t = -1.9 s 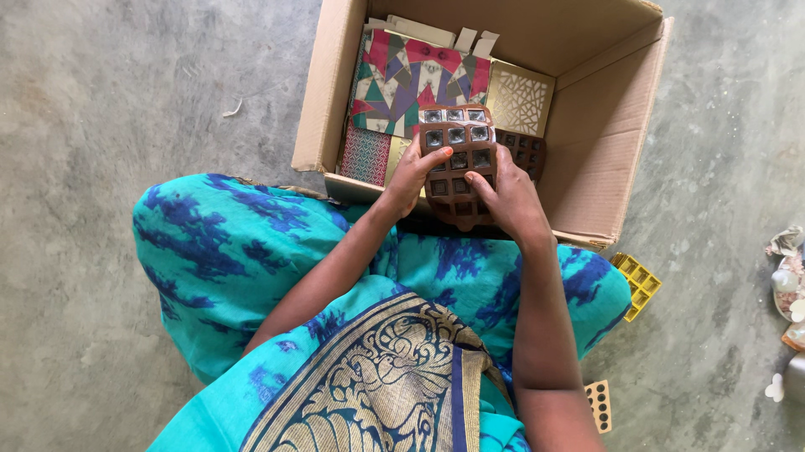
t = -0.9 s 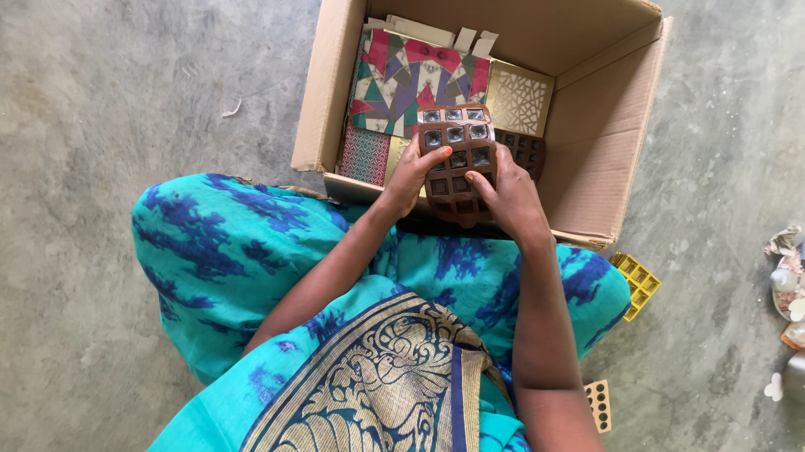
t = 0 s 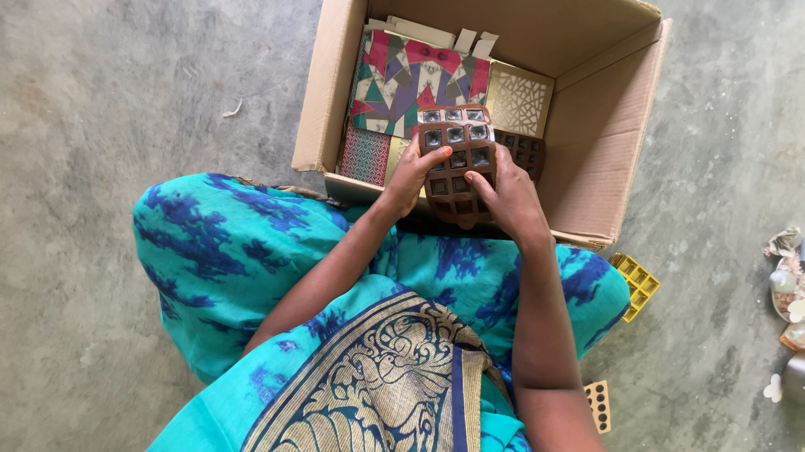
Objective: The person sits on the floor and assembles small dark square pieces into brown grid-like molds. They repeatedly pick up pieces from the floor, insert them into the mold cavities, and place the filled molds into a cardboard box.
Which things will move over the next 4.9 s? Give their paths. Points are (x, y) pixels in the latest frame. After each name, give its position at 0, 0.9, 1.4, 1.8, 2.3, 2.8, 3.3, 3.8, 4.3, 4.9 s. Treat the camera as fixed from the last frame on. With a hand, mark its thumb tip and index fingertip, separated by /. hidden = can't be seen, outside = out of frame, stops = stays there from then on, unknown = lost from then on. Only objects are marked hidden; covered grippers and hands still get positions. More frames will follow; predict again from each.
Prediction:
brown silicone mold with square cavities: (458, 161) (457, 162) (457, 163) (457, 163) (457, 163) (451, 162) (439, 162) (429, 168) (421, 165) (420, 165)
left hand: (447, 149)/(447, 131) (447, 148)/(446, 129) (446, 148)/(446, 131) (446, 149)/(447, 132) (446, 148)/(446, 133) (440, 153)/(432, 124) (436, 162)/(422, 126) (426, 167)/(413, 134) (417, 163)/(405, 131) (416, 162)/(405, 130)
right hand: (468, 173)/(486, 145) (468, 173)/(486, 144) (468, 174)/(487, 145) (467, 175)/(486, 145) (467, 176)/(485, 145) (471, 172)/(488, 139) (663, 291)/(671, 289) (559, 338)/(567, 329) (585, 340)/(585, 334) (533, 269)/(542, 274)

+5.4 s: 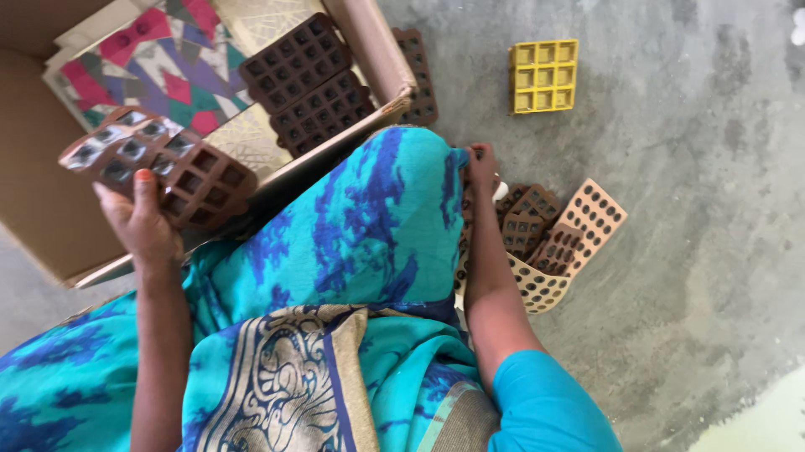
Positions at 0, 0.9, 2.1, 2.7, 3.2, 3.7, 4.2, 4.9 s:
brown silicone mold with square cavities: (161, 167) (163, 159) (164, 155) (139, 149) (139, 140) (123, 146) (127, 143) (141, 134)
small dark square piece: hidden hidden hidden outside (172, 109) (143, 132) (121, 181) (139, 164)
left hand: (142, 171)/(104, 149) (147, 163)/(120, 144) (145, 162)/(110, 142) (117, 173)/(113, 138) (135, 164)/(116, 126) (91, 161)/(102, 121) (89, 166)/(104, 123) (102, 159)/(142, 120)
right hand: (465, 140)/(473, 140) (500, 201)/(496, 197) (450, 246)/(450, 252) outside (159, 87)/(152, 87) (132, 103)/(127, 108) (121, 183)/(115, 170) (139, 172)/(123, 150)

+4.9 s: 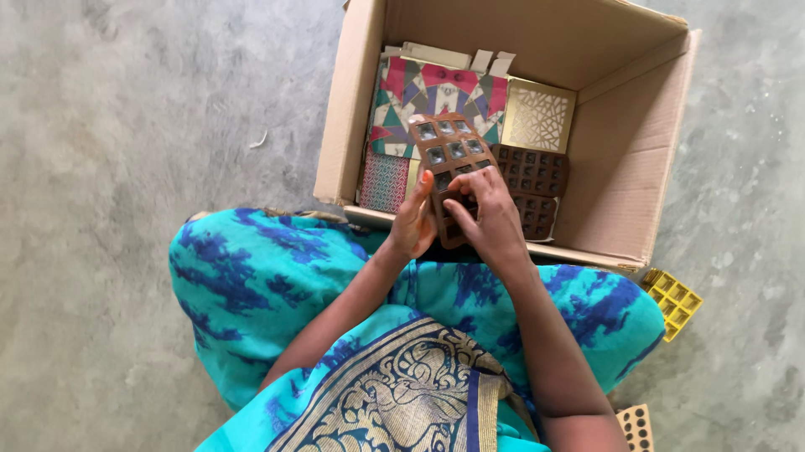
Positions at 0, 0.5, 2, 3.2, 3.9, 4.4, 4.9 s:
brown silicone mold with square cavities: (455, 173) (444, 179) (435, 165) (435, 174) (437, 199) stops
small dark square piece: (458, 198) (488, 181) hidden hidden hidden hidden hidden
left hand: (423, 172)/(455, 162) (417, 170)/(444, 156) (422, 166)/(422, 141) (443, 188)/(408, 147) (447, 211)/(415, 170) stops
right hand: (452, 202)/(458, 184) (490, 195)/(481, 164) (455, 219)/(447, 176) (560, 324)/(589, 311) (503, 336)/(511, 317) (537, 338)/(541, 325) (569, 328)/(577, 316)

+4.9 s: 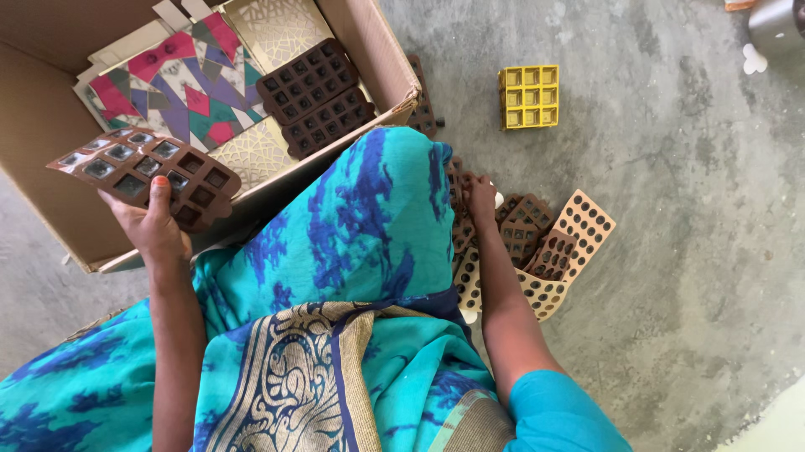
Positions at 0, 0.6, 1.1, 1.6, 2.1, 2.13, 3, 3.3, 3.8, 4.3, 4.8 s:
brown silicone mold with square cavities: (150, 173) (140, 173) (135, 174) (133, 169) (133, 158) (135, 155) (139, 148) (136, 152) (136, 150) (138, 146) (147, 146)
left hand: (165, 177)/(103, 157) (158, 181)/(96, 166) (152, 180)/(87, 166) (151, 173)/(85, 156) (149, 163)/(90, 151) (149, 162)/(90, 150) (151, 162)/(88, 152) (148, 160)/(86, 152) (148, 161)/(92, 151) (150, 159)/(93, 149) (157, 158)/(103, 149)
right hand: (464, 187)/(464, 171) (457, 184)/(464, 173) (461, 175)/(467, 169) (406, 148)/(419, 137) (484, 185)/(480, 184) (480, 194)/(476, 192) (454, 218)/(454, 211) (424, 246)/(429, 230) (416, 239)/(418, 225) (416, 227)/(416, 215) (442, 227)/(441, 217)

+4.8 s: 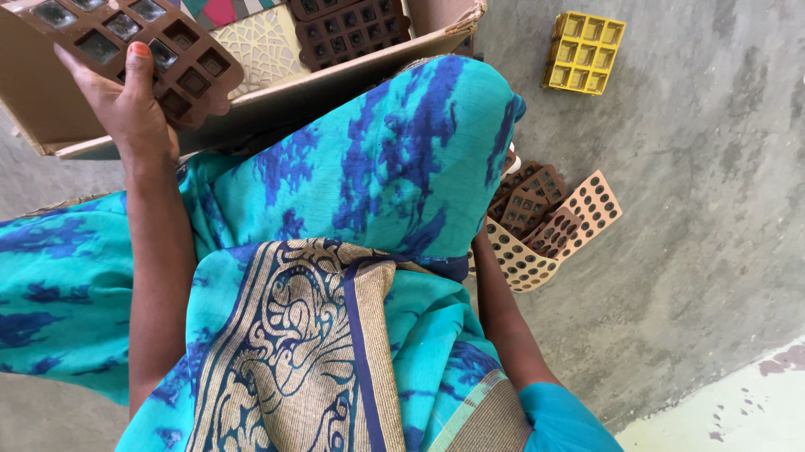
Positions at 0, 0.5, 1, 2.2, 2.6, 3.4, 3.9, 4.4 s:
brown silicone mold with square cavities: (130, 38) (166, 43) (146, 27) (105, 48) (105, 51) (114, 59) (123, 47) (148, 53)
small dark square piece: hidden hidden hidden outside (128, 54) (156, 65) hidden hidden
left hand: (144, 56)/(67, 28) (159, 39)/(80, 17) (156, 32)/outside (120, 73)/(54, 13) (111, 74)/(52, 20) (126, 81)/(75, 21) (111, 70)/(68, 14) (157, 72)/(123, 25)
right hand: (450, 196)/(450, 185) (436, 184)/(433, 174) (458, 181)/(454, 171) outside (121, 50)/(121, 31) (147, 61)/(148, 35) (158, 38)/(170, 29) (163, 36)/(169, 14)

